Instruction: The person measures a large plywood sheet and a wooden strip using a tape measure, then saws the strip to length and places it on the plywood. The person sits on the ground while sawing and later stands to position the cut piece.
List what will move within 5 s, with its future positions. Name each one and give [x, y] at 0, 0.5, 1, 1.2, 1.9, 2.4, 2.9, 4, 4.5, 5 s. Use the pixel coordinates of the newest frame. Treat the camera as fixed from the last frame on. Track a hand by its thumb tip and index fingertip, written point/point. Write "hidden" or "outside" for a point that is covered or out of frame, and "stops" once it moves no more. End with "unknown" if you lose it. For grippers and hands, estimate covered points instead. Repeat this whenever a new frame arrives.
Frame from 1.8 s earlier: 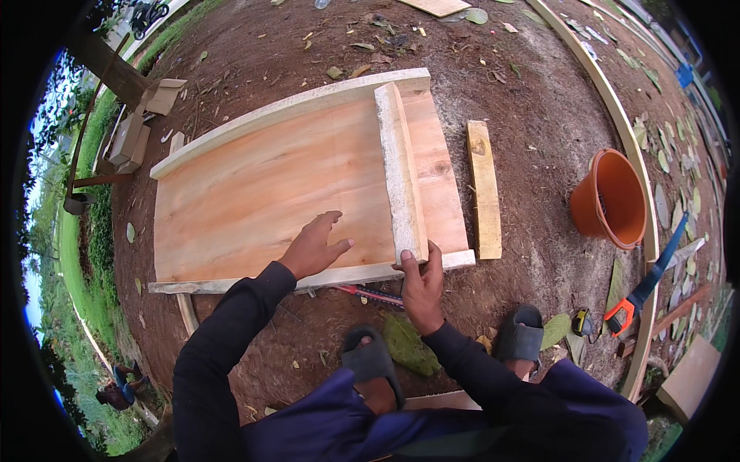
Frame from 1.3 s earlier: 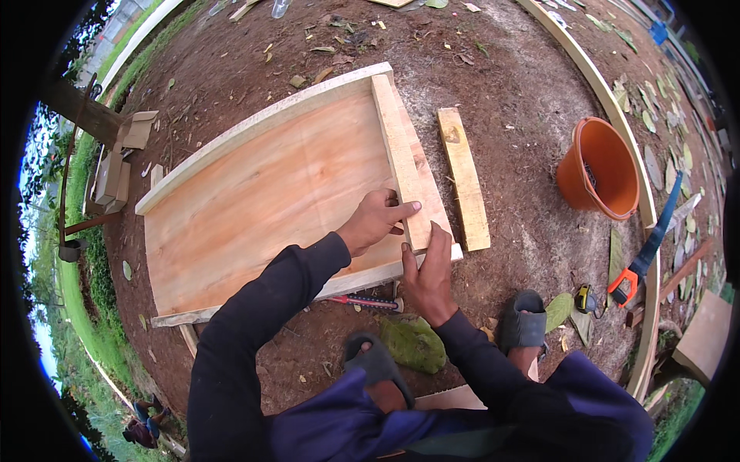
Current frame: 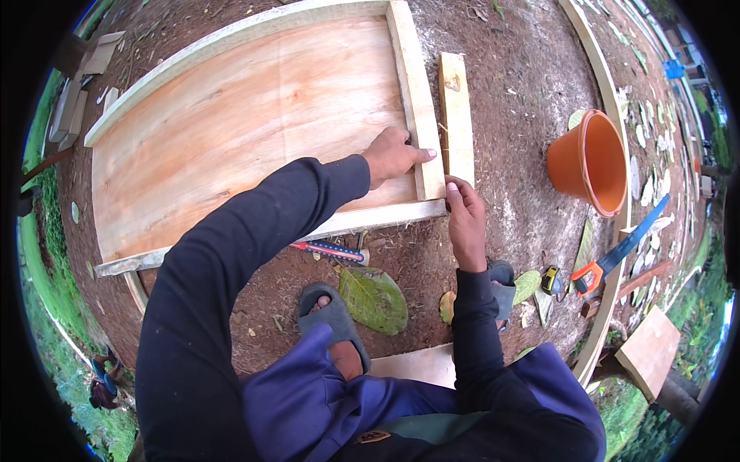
short wooden strip: [416, 98] [417, 100] [413, 93] [409, 87] [256, 130] [203, 167] [199, 160] [190, 161] stops
plywood sheet with side rails: [254, 133] [254, 133] [254, 133] [254, 133] [254, 133] [236, 134] [259, 147] stops
left hand: [431, 154]/[425, 152] [425, 160]/[408, 157] [425, 144]/[406, 152] [394, 145]/[377, 154] [286, 150]/[274, 163] [224, 179]/[214, 177] [211, 185]/[194, 186] [201, 186]/[186, 187] [202, 183]/[184, 181] [202, 178]/[188, 182]
right hand: [450, 184]/[441, 179] [439, 187]/[438, 182] [417, 186]/[441, 163] [402, 179]/[431, 149] [289, 221]/[304, 178] [296, 234]/[290, 208] [347, 245]/[339, 220] [343, 249]/[340, 225] [341, 247]/[340, 223] [342, 244]/[337, 218]

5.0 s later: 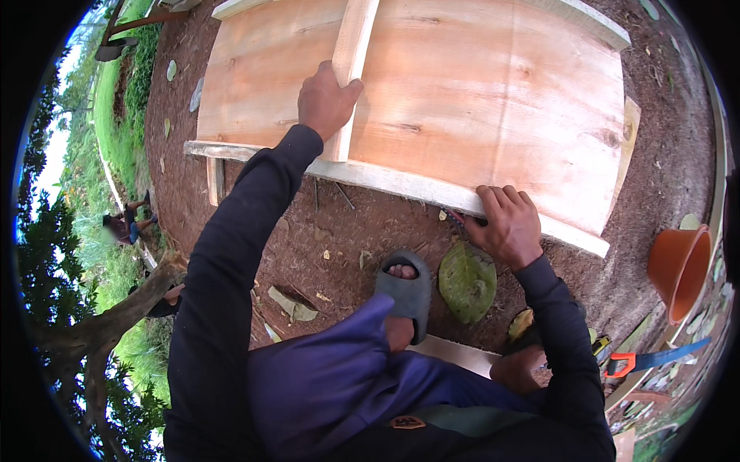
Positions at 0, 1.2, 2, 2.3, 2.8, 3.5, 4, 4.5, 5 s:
short wooden strip: [350, 60] [353, 46] [346, 43] [318, 84] [210, 145] [227, 99] [220, 124] [216, 132] [221, 116]
plywood sheet with side rails: [414, 87] [408, 73] [416, 79] [397, 87] [403, 105] [409, 111] [404, 130] [401, 125] [410, 123]
left hand: [357, 81]/[336, 79] [355, 105]/[331, 94] [339, 88]/[321, 86] [323, 129]/[308, 125] [222, 183]/[211, 184] [236, 141]/[224, 144] [227, 141]/[215, 140] [223, 133]/[211, 129] [213, 129]/[221, 132]
right hand: [472, 217]/[481, 191] [473, 209]/[485, 186] [474, 209]/[487, 190] [475, 213]/[491, 185] [543, 259]/[552, 239] [545, 270]/[552, 249] stops

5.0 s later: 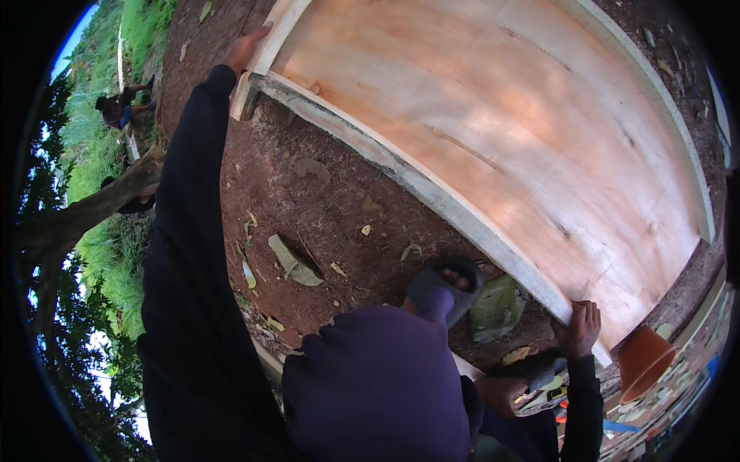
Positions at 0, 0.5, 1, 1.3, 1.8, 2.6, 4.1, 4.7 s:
short wooden strip: [286, 16] [283, 36] [288, 32] [290, 32] [286, 32] [285, 41] [275, 54] [279, 53]
plywood sheet with side rails: [503, 127] [498, 127] [499, 120] [497, 122] [499, 118] [498, 115] [497, 111] hidden
left hand: [270, 27]/[275, 35] [254, 71]/[265, 84] [269, 78]/[265, 81] [274, 87]/[264, 85] [273, 70]/[269, 75] [265, 63]/[275, 69] [254, 58]/[263, 60] [244, 101]/[255, 91]
right hand: [556, 320]/[574, 307] [572, 317]/[587, 305] stops

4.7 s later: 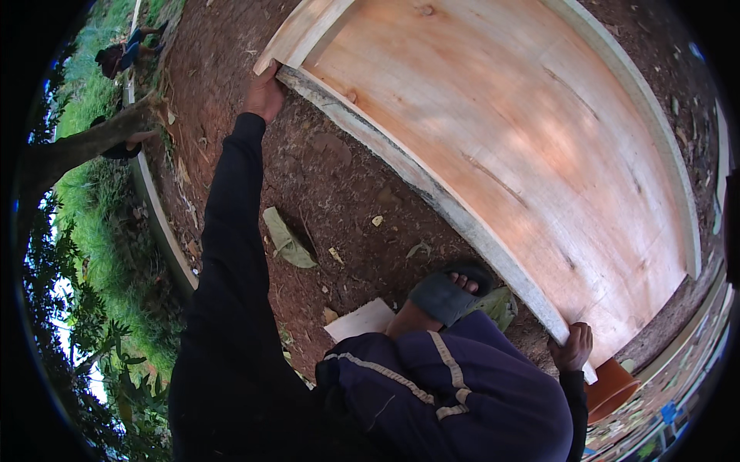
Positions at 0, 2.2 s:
short wooden strip: [321, 18] [346, 8]
left hand: [271, 58]/[283, 52] [329, 31]/[309, 31]

